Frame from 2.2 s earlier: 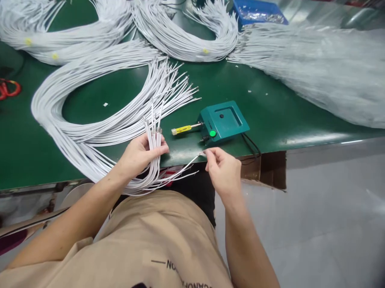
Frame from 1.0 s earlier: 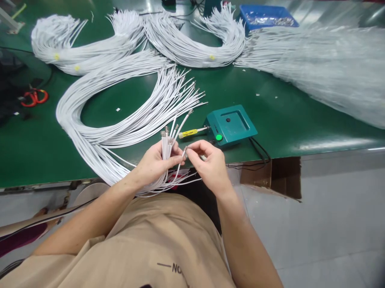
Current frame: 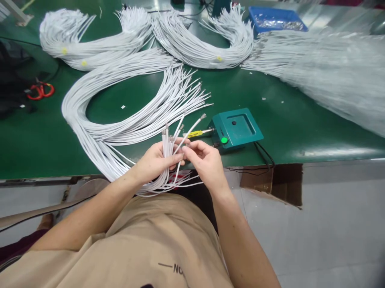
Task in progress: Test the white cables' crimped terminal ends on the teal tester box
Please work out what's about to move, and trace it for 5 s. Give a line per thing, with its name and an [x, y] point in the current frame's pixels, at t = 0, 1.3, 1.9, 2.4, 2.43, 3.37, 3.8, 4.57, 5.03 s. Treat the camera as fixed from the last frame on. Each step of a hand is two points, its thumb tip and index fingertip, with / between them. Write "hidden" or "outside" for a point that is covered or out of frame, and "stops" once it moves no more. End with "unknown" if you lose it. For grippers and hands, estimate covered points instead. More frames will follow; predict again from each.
bunch of white cables: [167, 163] [172, 164] [167, 164] [170, 155] [170, 154] [172, 152] [168, 155] [163, 165] [156, 158]
left hand: [189, 156]/[191, 143] [186, 162]/[189, 148] [186, 156]/[185, 144] [187, 144]/[183, 135] [187, 143]/[183, 134] [188, 142]/[184, 134] [183, 144]/[181, 135] [181, 153]/[180, 148] [170, 146]/[169, 141]
right hand: [186, 147]/[186, 153] [183, 153]/[182, 152] [188, 151]/[183, 154] [199, 127]/[198, 128] [199, 128]/[198, 130] [203, 131]/[198, 131] [176, 162]/[173, 165] [188, 121]/[190, 127] [171, 127]/[178, 127]

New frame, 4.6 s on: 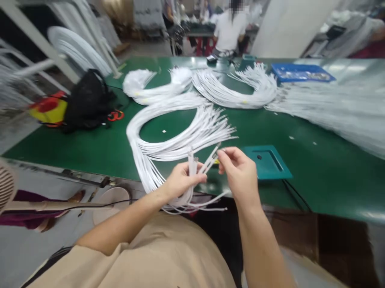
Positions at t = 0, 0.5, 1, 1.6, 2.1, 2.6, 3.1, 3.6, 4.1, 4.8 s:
bunch of white cables: [191, 182] [186, 176] [188, 158] [197, 181] [194, 179] [195, 176] [193, 174] [193, 173] [196, 174] [196, 177]
left hand: [208, 175]/[206, 171] [203, 167]/[199, 164] [205, 173]/[198, 164] [212, 176]/[203, 172] [213, 175]/[203, 170] [212, 172]/[202, 168] [210, 168]/[203, 163] [209, 166]/[212, 158] [212, 166]/[209, 157] [208, 170]/[209, 159]
right hand: [218, 150]/[218, 155] [203, 152]/[207, 154] unknown

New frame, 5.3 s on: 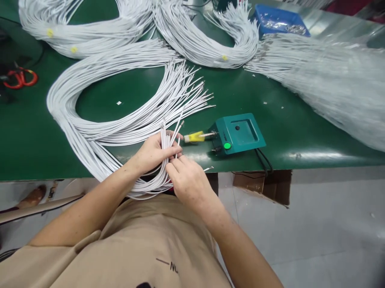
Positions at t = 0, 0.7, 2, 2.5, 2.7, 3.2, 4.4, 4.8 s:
left hand: [183, 148]/[182, 138] [183, 149]/[178, 144] [182, 151]/[177, 137] [180, 150]/[186, 139] [181, 148]/[187, 137] [188, 144]/[187, 132] [183, 147]/[182, 139] [181, 153]/[182, 148]
right hand: [170, 170]/[168, 173] [182, 140]/[185, 145] [184, 141]/[180, 141] [186, 145]/[181, 150] [186, 146]/[183, 150] [205, 137]/[201, 137] [172, 167]/[170, 170] [192, 143]/[190, 147]

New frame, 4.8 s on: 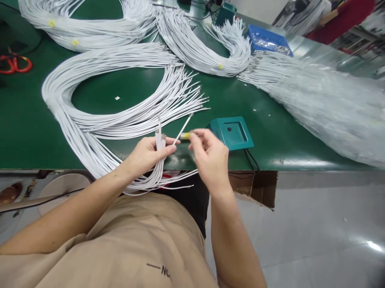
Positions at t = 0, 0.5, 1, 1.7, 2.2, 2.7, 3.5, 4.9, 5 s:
bunch of white cables: [160, 158] [159, 159] [159, 159] [160, 160] [160, 159] [163, 154] [164, 150] stops
left hand: [178, 147]/[178, 144] [180, 146]/[179, 133] [178, 146]/[177, 129] [179, 148]/[184, 134] [178, 148]/[183, 137] [178, 143]/[179, 133] [180, 140]/[177, 131] stops
right hand: [188, 138]/[186, 142] [175, 140]/[177, 141] [182, 136]/[178, 135] [180, 143]/[179, 143] [180, 140]/[176, 143] [186, 137]/[183, 135] [194, 134]/[189, 128] [193, 136]/[190, 135] [198, 137]/[194, 135]

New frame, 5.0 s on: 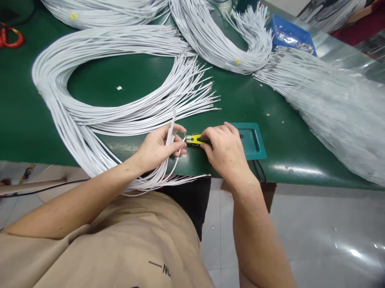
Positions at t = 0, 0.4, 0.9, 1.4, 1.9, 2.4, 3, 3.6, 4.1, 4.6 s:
bunch of white cables: [167, 154] [169, 154] [168, 154] [164, 158] [162, 165] [164, 167] [161, 167] [168, 159] [169, 154] [168, 154]
left hand: [186, 143]/[185, 132] [186, 144]/[186, 133] [184, 146]/[183, 134] [184, 149]/[181, 137] [186, 158]/[173, 146] [183, 158]/[175, 152] [185, 156]/[172, 148] [189, 149]/[188, 138] [189, 142]/[187, 133] [188, 145]/[184, 135]
right hand: [205, 142]/[201, 140] [207, 137]/[202, 137] [206, 136]/[199, 133] [170, 170]/[165, 174] [190, 150]/[188, 144] [189, 156]/[188, 158] [202, 141]/[185, 141] [194, 145]/[190, 146] [208, 139]/[203, 142] [205, 137]/[200, 133]

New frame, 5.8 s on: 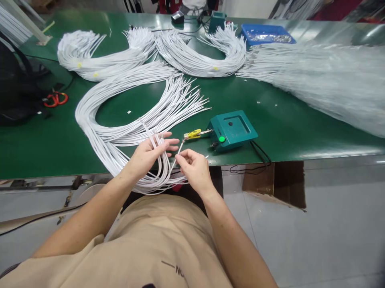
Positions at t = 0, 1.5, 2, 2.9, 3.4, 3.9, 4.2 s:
bunch of white cables: [162, 162] [164, 163] [164, 163] [165, 161] [171, 154] stops
left hand: [173, 143]/[173, 135] [183, 155]/[168, 152] [179, 152]/[168, 150] [180, 150]/[182, 138] [186, 141]/[182, 133] stops
right hand: [175, 155]/[176, 162] [184, 145]/[182, 144] [189, 142]/[184, 139] [184, 143]/[180, 150] [201, 133]/[195, 132] [199, 132]/[196, 134] [197, 130]/[191, 123]

